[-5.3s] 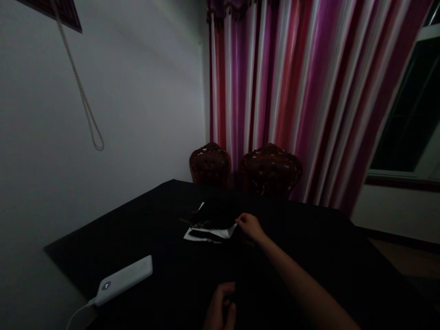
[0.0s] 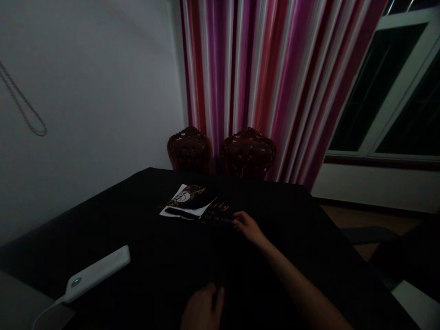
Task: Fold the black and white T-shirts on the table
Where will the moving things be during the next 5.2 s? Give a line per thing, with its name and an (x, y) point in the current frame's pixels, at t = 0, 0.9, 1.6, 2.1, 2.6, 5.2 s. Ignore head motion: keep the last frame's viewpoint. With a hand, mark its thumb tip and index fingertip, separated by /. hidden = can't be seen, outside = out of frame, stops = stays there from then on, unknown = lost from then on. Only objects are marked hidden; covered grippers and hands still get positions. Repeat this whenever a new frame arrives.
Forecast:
black WE11DONE T-shirt: (244, 266) (274, 266) (278, 274) (277, 284) (289, 292) (368, 312)
black North Face T-shirt: (190, 198) (190, 198) (190, 198) (190, 198) (190, 198) (225, 271)
right hand: (235, 222)/(234, 218) (275, 229)/(275, 224) (288, 232)/(286, 226) outside (318, 322)/(308, 312) (267, 316)/(266, 295)

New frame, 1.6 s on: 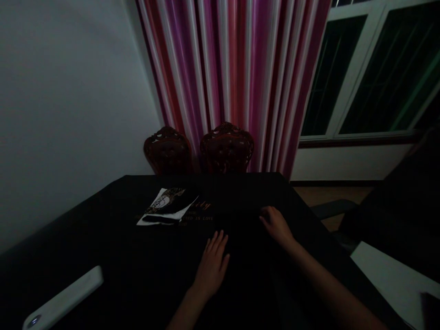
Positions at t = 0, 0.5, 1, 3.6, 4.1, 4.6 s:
black WE11DONE T-shirt: (244, 266) (245, 275) (251, 282) (318, 283) stops
black North Face T-shirt: (170, 202) (170, 202) (170, 202) (205, 270) (204, 268) (208, 269)
left hand: (229, 258)/(230, 240) outside/(239, 320) (223, 288)/(225, 283) unknown
right hand: (263, 220)/(261, 215) outside/(265, 322) (287, 299)/(280, 291) (245, 304)/(245, 284) (232, 300)/(227, 299) (245, 276)/(244, 271)

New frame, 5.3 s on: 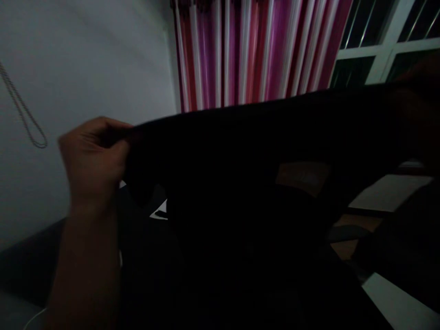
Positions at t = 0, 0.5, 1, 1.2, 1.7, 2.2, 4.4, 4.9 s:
black North Face T-shirt: (241, 197) (239, 192) (223, 211) (222, 210) (222, 209) (224, 208) (231, 231) (218, 229)
white Track print T-shirt: (163, 206) (178, 185) (182, 178) (181, 179) (179, 179) (167, 179) stops
plain black T-shirt: (161, 214) (161, 214) (161, 214) (161, 214) (172, 181) (155, 192) stops
plain white T-shirt: (154, 194) (154, 194) (154, 194) (154, 194) (153, 192) (139, 193) stops
left hand: (136, 138)/(137, 128) (192, 139)/(189, 143) (188, 182)/(187, 178) (183, 180)/(180, 177) (192, 184)/(188, 175) (199, 182)/(195, 181) unknown

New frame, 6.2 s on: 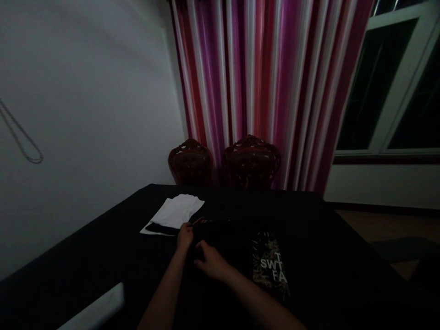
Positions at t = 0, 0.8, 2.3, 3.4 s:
black North Face T-shirt: (241, 270) (247, 284) outside (426, 326)
left hand: (195, 227)/(192, 226) (207, 229)/(202, 228) (213, 329)/(213, 316) (348, 260)/(317, 237)
right hand: (200, 263)/(197, 248) outside/(222, 282) outside outside

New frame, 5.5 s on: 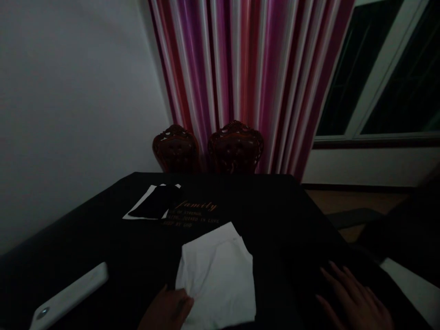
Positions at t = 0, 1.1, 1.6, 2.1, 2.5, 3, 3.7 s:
white Track print T-shirt: (217, 278) (210, 291) (223, 281) (244, 264) (231, 251) (227, 244) (229, 231)
left hand: (193, 301)/(194, 301) (186, 288)/(190, 289) unknown
right hand: (319, 299)/(316, 269) (254, 299)/(249, 288) unknown

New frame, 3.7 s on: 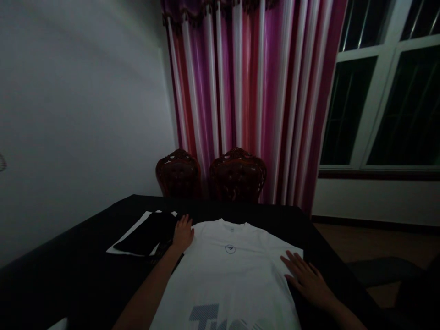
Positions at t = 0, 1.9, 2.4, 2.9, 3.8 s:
white Track print T-shirt: (229, 280) (224, 322) (206, 309) (208, 312) (209, 294)
right hand: (288, 278)/(283, 260) (261, 219)/(262, 216) (185, 237)/(189, 232) (200, 274)/(214, 251) (198, 274)/(210, 250)

